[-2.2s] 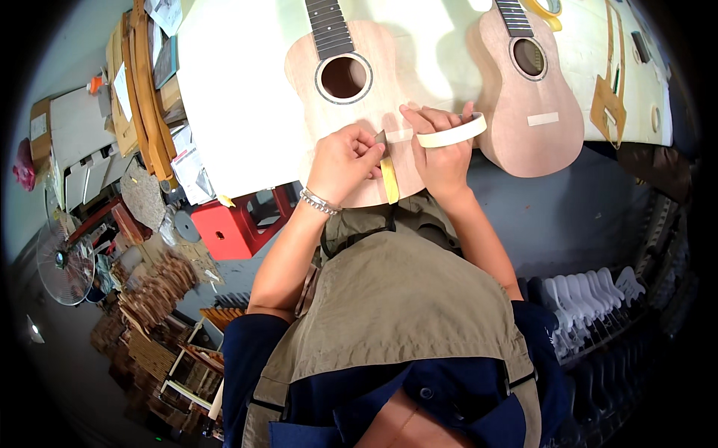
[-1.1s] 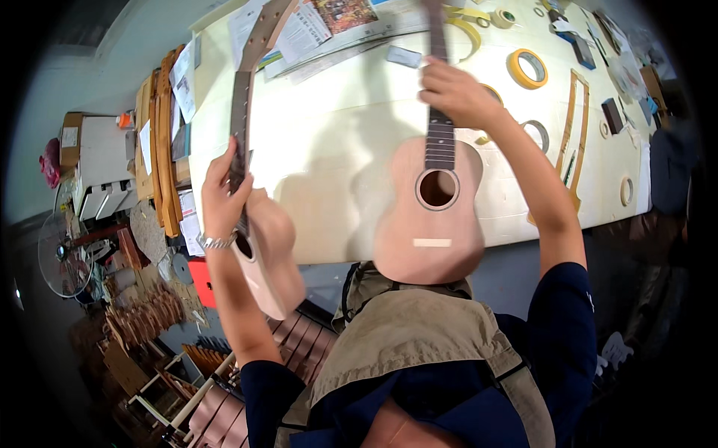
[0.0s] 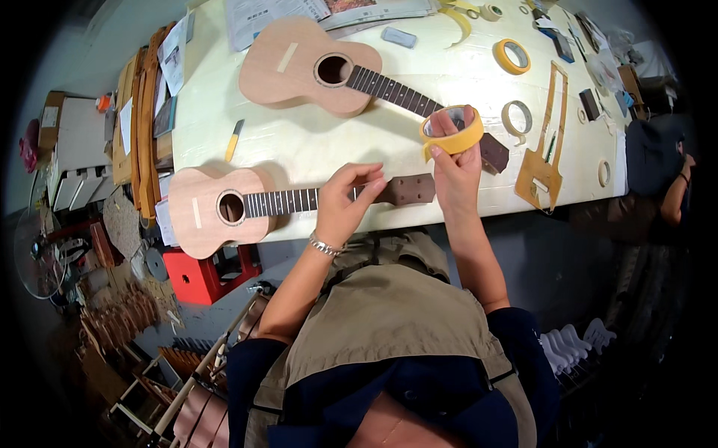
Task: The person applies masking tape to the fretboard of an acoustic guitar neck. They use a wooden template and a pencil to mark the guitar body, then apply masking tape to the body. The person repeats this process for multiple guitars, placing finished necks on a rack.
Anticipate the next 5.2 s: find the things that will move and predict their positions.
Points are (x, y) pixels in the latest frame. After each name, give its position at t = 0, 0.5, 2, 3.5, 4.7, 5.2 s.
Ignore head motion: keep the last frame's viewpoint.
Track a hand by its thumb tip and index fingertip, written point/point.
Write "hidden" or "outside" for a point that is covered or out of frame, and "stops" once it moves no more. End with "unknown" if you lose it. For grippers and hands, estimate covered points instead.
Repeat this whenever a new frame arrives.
yellow-handled knife: (233, 140) (233, 140) (233, 140) (365, 201) (356, 206) (356, 206)
wide yellow masking tape roll: (452, 130) (485, 186) (444, 192) (432, 189) (443, 172) (439, 172)
left hand: (381, 188)/(378, 166) (263, 210)/(262, 212) (359, 184)/(351, 154) (362, 209)/(360, 195) (254, 204)/(250, 199) (281, 226)/(244, 199)
right hand: (435, 145)/(461, 110) (500, 186)/(495, 160) (417, 181)/(442, 161) (397, 193)/(411, 173) (414, 172)/(457, 139) (406, 170)/(455, 141)

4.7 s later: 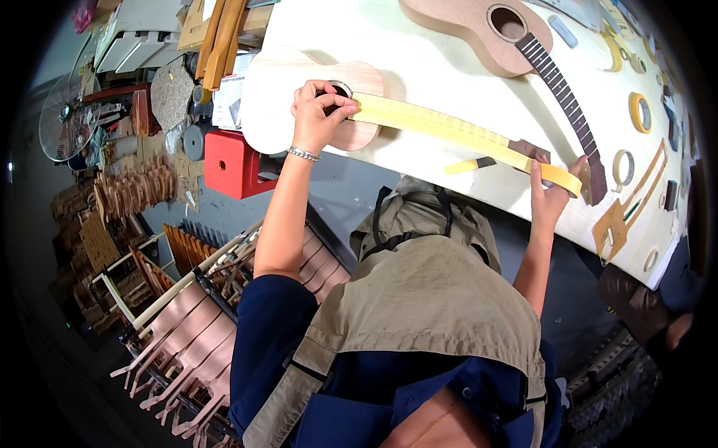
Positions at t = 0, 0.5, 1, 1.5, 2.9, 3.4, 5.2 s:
yellow-handled knife: (469, 166) (469, 166) (469, 166) (489, 162) (516, 105) (516, 105) (580, 163)
wide yellow masking tape roll: (556, 177) (553, 175) (553, 173) (551, 171) (612, 221) (603, 215) (603, 208)
left hand: (353, 111)/(350, 103) (377, 148)/(349, 101) (488, 189)/(498, 172) (489, 161)/(484, 141) (512, 43)/(507, 37) (505, 36)/(486, 5) (573, 164)/(581, 142)
right hand: (535, 162)/(582, 156) (528, 156)/(579, 156) (529, 154)/(561, 145) (529, 154)/(552, 139) (614, 211)/(627, 211) (597, 195)/(623, 211) (593, 178)/(610, 179)

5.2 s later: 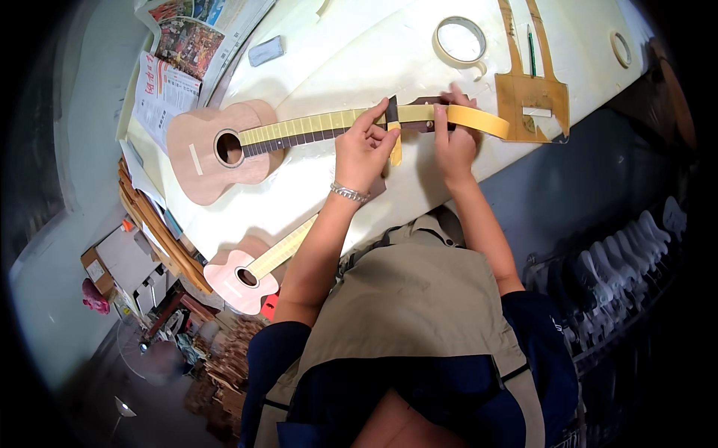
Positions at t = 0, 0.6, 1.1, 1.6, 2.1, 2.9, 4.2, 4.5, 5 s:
wooden ukulele with dark fretboard: (251, 273) (251, 273) (251, 273) (251, 273) (251, 273) (251, 273) (251, 273) (251, 269) (211, 410)
wooden ukulele with brown fretboard: (233, 147) (233, 147) (233, 147) (233, 147) (233, 147) (233, 147) (233, 148) (199, 160) (176, 283)
yellow-handled knife: (394, 132) (323, 161) (323, 161) (323, 161) (323, 161) (376, 140) (334, 166) stops
wide yellow masking tape roll: (478, 120) (455, 135) (494, 131) (488, 122) (482, 120) (477, 123) (357, 40) stops
left hand: (397, 134)/(385, 103) (384, 156)/(372, 134) (247, 146)/(244, 145) (250, 143)/(240, 134) (296, 164)/(249, 135) (374, 151)/(364, 140) (330, 128)/(320, 111) (236, 139)/(231, 116) (112, 301)/(104, 280)
right hand: (432, 113)/(451, 83) (417, 143)/(439, 112) (472, 121)/(499, 87) (456, 118)/(509, 85) (444, 111)/(505, 86) (439, 111)/(471, 85) (331, 241)/(330, 235) (287, 227)/(284, 223) (223, 397)/(220, 400)

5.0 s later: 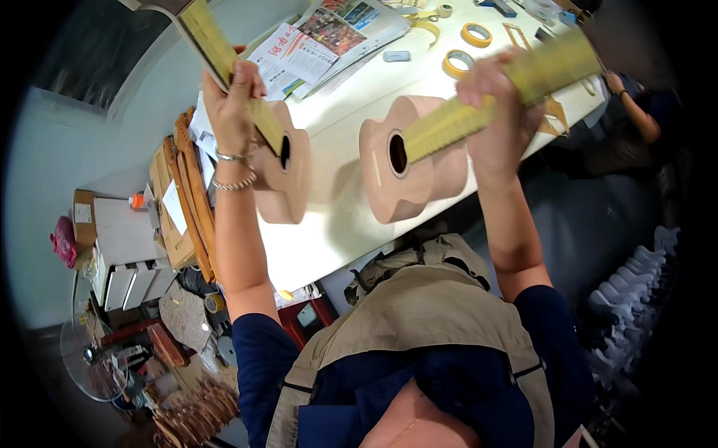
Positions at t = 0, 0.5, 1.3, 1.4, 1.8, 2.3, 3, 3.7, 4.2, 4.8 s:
wooden ukulele with dark fretboard: (406, 152) (368, 174) (549, 385) (518, 416) outside outside outside hidden hidden hidden
wooden ukulele with brown fretboard: (278, 150) (330, 140) (579, 371) (551, 409) outside outside outside hidden hidden hidden
pale wooden ukulele with black fretboard: hidden hidden hidden hidden hidden hidden outside outside (561, 211) (351, 200)
pinkish wooden ukulele with brown fretboard: hidden hidden hidden hidden hidden hidden outside outside (568, 258) (512, 140)
left hand: (241, 59)/(243, 50) (313, 65)/(314, 40) (603, 309)/(625, 275) (599, 323)/(618, 296) (587, 364)/(601, 348) (578, 367)/(591, 349) (559, 362)/(569, 350) (531, 371)/(555, 373) (510, 254)/(524, 206) (326, 197)/(315, 183)
right hand: (489, 69)/(496, 57) (316, 81)/(355, 23) (590, 385)/(590, 388) (556, 442)/outside outside outside outside outside (592, 201)/(615, 196) (461, 56)/(463, 70)

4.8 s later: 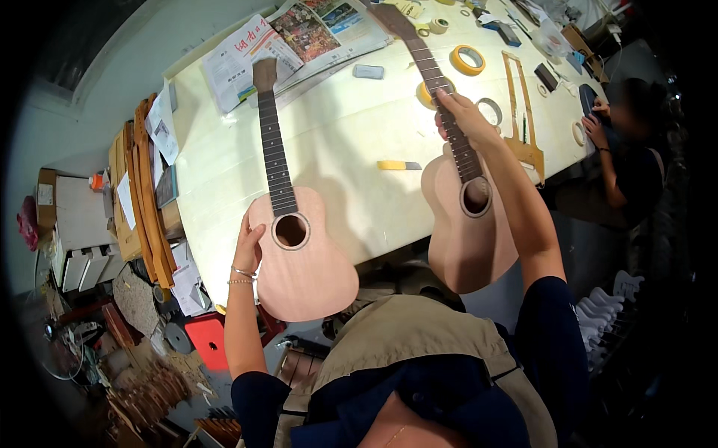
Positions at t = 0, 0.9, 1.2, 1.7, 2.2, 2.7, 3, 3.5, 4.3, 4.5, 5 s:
pale wooden ukulele with black fretboard: (289, 230) (288, 231) (288, 231) (288, 231) (288, 231) (288, 231) (288, 231) (288, 229) (310, 217) stops
pinkish wooden ukulele with brown fretboard: (475, 196) (428, 168) (428, 168) (433, 164) stops
tan guitar marking template: (522, 137) (522, 137) (519, 142) (508, 148) (429, 172) (440, 186) (441, 188) (440, 184) (298, 219) (312, 244) (315, 241)
green pencil: (525, 129) (531, 134) (532, 135) (529, 159) (454, 175) (477, 217) (485, 192) (490, 176) (316, 230) (333, 262) (327, 286)
left hand: (264, 225)/(257, 203) (352, 200)/(333, 193) (409, 231)/(380, 215) (436, 245)/(411, 218) (457, 257)/(425, 225) (459, 256)/(434, 222) (459, 256)/(434, 223) (357, 271)/(325, 248) (343, 310)/(299, 281) (343, 310)/(312, 280) unknown
right hand: (440, 91)/(438, 107) (514, 121)/(524, 118) (513, 145)/(518, 130) (499, 176)/(509, 156) (439, 194)/(431, 169) (457, 220)/(456, 214) (466, 200)/(469, 200) (479, 171)/(490, 177) (322, 236)/(328, 228) (337, 265)/(337, 256) (327, 275)/(324, 272)

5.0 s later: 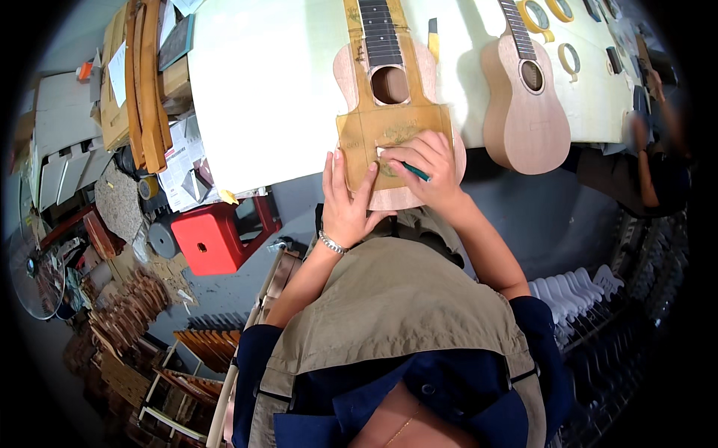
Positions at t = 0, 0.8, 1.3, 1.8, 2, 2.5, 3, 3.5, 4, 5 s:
pale wooden ukulele with black fretboard: (389, 86) (381, 82) (427, 77) (414, 78) stops
yellow-handled knife: (433, 39) (433, 39) (433, 39) (433, 39) (433, 39) (433, 39) (433, 39) (433, 39) (434, 33) (537, 124)
narrow cream masking tape roll: (569, 58) (569, 58) (569, 58) (569, 58) (570, 56) (592, 121) (580, 127) (572, 126) (571, 124) (580, 164)
tan guitar marking template: (398, 109) (415, 102) (590, 112) (586, 103) stops
green pencil: (412, 169) (495, 114) (614, 145) (597, 106) (589, 90) stops
right hand: (398, 158)/(397, 153) (467, 106)/(485, 118) (602, 133)/(606, 139) (565, 69)/(566, 64) (564, 63)/(562, 59) (580, 133)/(584, 113) (557, 120)/(563, 104) (550, 121)/(552, 106) (550, 120)/(550, 109) (552, 163)/(555, 152)

